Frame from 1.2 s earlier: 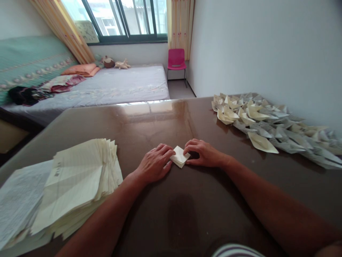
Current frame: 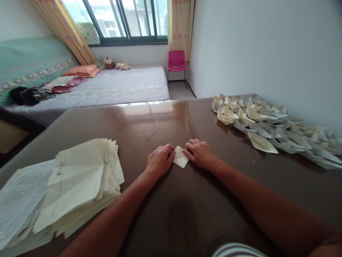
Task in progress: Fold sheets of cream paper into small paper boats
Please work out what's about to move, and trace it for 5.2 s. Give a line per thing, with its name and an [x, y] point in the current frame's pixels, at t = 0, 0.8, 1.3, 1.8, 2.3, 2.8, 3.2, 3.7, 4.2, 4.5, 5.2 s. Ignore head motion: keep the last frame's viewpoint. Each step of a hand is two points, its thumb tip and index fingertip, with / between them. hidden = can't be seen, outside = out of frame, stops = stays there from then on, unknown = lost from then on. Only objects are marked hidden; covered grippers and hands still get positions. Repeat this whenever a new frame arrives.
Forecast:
left hand: [174, 153]/[173, 152] [177, 159]/[179, 157] [177, 160]/[178, 161] [181, 161]/[182, 162] [175, 156]/[180, 154] [177, 158]/[179, 156] [178, 162]/[176, 163] [176, 153]/[172, 157] [177, 155]/[177, 152] [178, 158]/[180, 156] [178, 157]/[180, 157]
right hand: [183, 151]/[189, 153] [189, 151]/[189, 151] [184, 156]/[189, 156] [186, 152]/[187, 153] [183, 159]/[179, 154] [186, 154]/[184, 152] [190, 159]/[187, 158] [186, 150]/[189, 153] [185, 150]/[190, 150] [186, 156]/[183, 155] [198, 159]/[187, 151]

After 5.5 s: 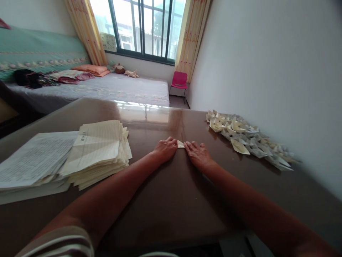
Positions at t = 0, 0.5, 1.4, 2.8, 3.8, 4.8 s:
small cream folded paper boat: [180, 144] [180, 145] [177, 142] [178, 148] [181, 151] [180, 154]
left hand: [175, 148]/[177, 149] [176, 148]/[174, 151] [174, 144]/[175, 135] [178, 145]/[180, 139] [178, 153]/[184, 141] [177, 156]/[178, 158]
right hand: [190, 151]/[183, 145] [187, 149]/[183, 148] [181, 142]/[181, 143] [177, 149]/[175, 144] [179, 150]/[179, 148] [185, 156]/[181, 155]

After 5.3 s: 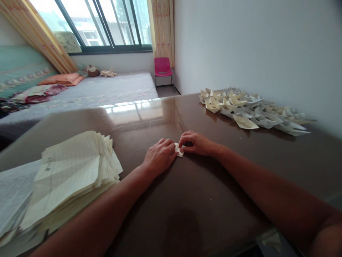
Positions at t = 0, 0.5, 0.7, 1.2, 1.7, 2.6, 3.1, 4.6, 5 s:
left hand: [178, 153]/[174, 154] [175, 150]/[174, 152] [176, 149]/[178, 149] [178, 156]/[179, 150] [183, 159]/[180, 149] [180, 163]/[180, 157] [179, 159]/[180, 158] [176, 144]/[174, 147] [177, 144]/[176, 142]
right hand: [181, 150]/[180, 148] [187, 158]/[178, 154] [190, 162]/[178, 159] [188, 154]/[178, 148] [189, 154]/[178, 147] [187, 161]/[180, 153] [183, 156]/[177, 150] [179, 143]/[179, 147] [179, 142]/[178, 142]

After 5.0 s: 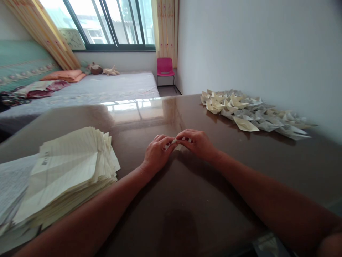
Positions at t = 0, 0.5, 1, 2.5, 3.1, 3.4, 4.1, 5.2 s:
small cream folded paper boat: [177, 144] [176, 145] [177, 144] [174, 138] [172, 136] [176, 137] [175, 139] [179, 142]
left hand: [176, 144]/[176, 142] [175, 144]/[175, 143] [175, 145]/[176, 145] [177, 147]/[173, 138] [171, 138]/[166, 141] [174, 140]/[169, 143] [175, 143]/[171, 140] [172, 147]/[175, 147]
right hand: [178, 141]/[177, 141] [178, 146]/[176, 143] [178, 144]/[179, 143] [184, 133]/[186, 133] [185, 128]/[189, 129] [179, 143]/[178, 133] [181, 140]/[182, 140] [182, 145]/[178, 142]

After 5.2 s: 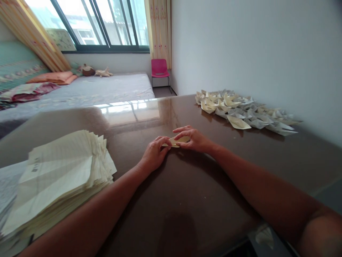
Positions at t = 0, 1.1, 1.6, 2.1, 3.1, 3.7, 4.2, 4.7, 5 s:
small cream folded paper boat: [175, 142] [185, 121] [247, 103] [246, 105] [244, 111] stops
cream lined paper sheet: [56, 170] [56, 170] [56, 170] [56, 170] [56, 170] [26, 199] [29, 200] [165, 149] [166, 155]
left hand: [169, 147]/[172, 148] [169, 145]/[170, 133] [170, 145]/[173, 141] [170, 146]/[173, 144] [163, 158]/[169, 152] [70, 201]/[82, 165] [57, 179]/[61, 178] [166, 160]/[174, 155] [174, 165]/[182, 158]
right hand: [178, 145]/[175, 143] [188, 124]/[186, 124] [246, 108]/[247, 107] unknown

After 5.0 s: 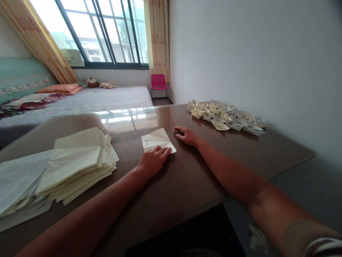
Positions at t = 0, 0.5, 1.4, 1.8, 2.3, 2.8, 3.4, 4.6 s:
cream lined paper sheet: [158, 142] [160, 143] [165, 146] stops
left hand: [165, 156]/[172, 152] [163, 149]/[164, 150] [154, 145]/[151, 133] [156, 148]/[157, 144] [168, 156]/[169, 148] [167, 157]/[169, 150] [164, 154]/[158, 142] [160, 151]/[163, 149]
right hand: [177, 136]/[173, 129] [171, 151]/[165, 146] [171, 139]/[171, 135] [172, 141]/[169, 140] [172, 140]/[169, 140] [165, 148]/[159, 141] [166, 155]/[164, 139] [168, 151]/[165, 150]

